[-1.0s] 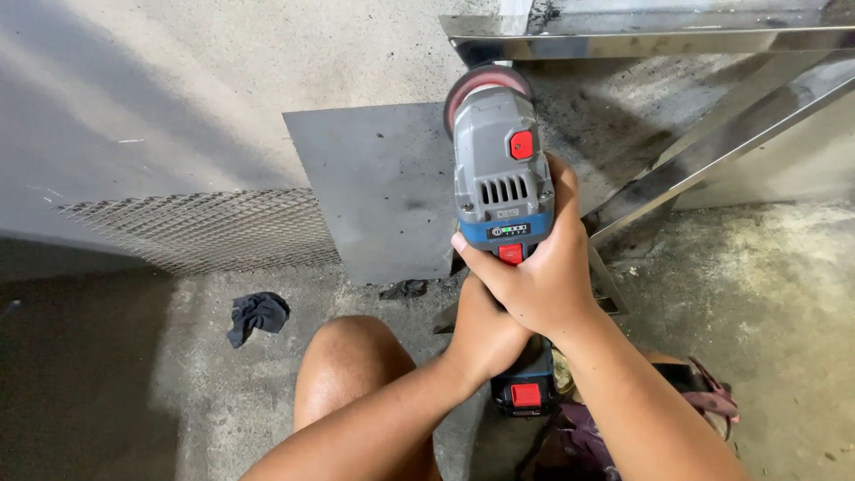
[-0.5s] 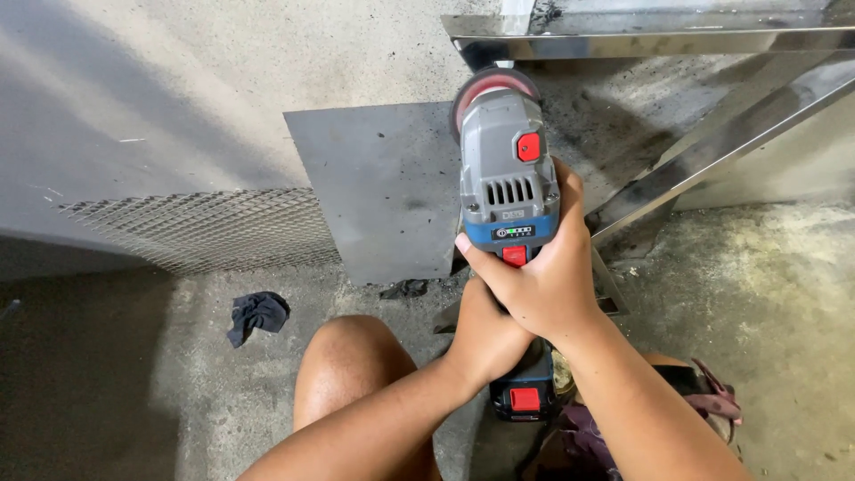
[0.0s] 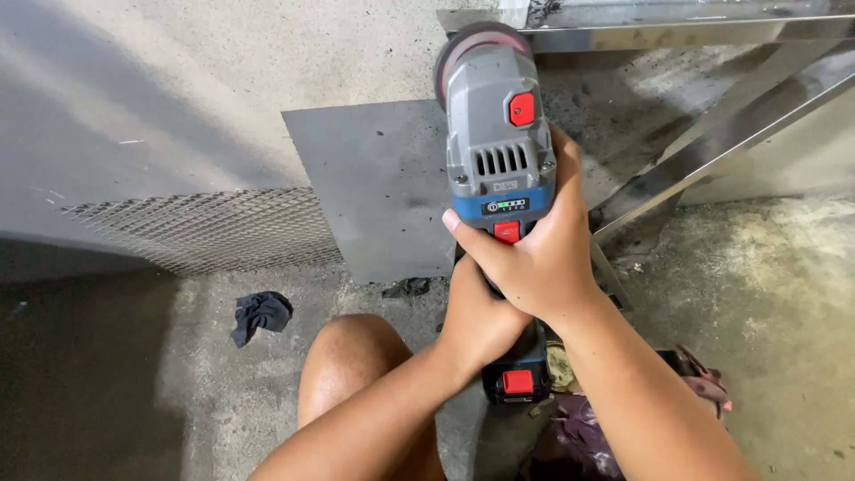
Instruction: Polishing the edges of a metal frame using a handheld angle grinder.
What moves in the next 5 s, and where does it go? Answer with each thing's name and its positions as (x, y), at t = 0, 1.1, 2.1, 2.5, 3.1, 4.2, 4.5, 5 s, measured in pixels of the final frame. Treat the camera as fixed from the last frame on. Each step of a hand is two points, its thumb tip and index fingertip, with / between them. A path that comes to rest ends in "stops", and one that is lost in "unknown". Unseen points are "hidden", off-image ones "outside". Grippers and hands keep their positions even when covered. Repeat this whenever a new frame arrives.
grey and blue cordless angle grinder: (504, 196) (510, 200) (503, 211) (507, 215) (515, 221) stops
left hand: (538, 270)/(537, 219) (542, 279)/(547, 229) (546, 283)/(550, 234) (549, 287)/(552, 235) (551, 291)/(552, 239) (546, 292)/(551, 245) stops
right hand: (455, 219)/(531, 130) (461, 221)/(536, 137) (458, 233)/(532, 146) (461, 237)/(533, 155) (470, 240)/(537, 165) (471, 238)/(549, 156) (467, 233)/(542, 150) (469, 236)/(547, 157)

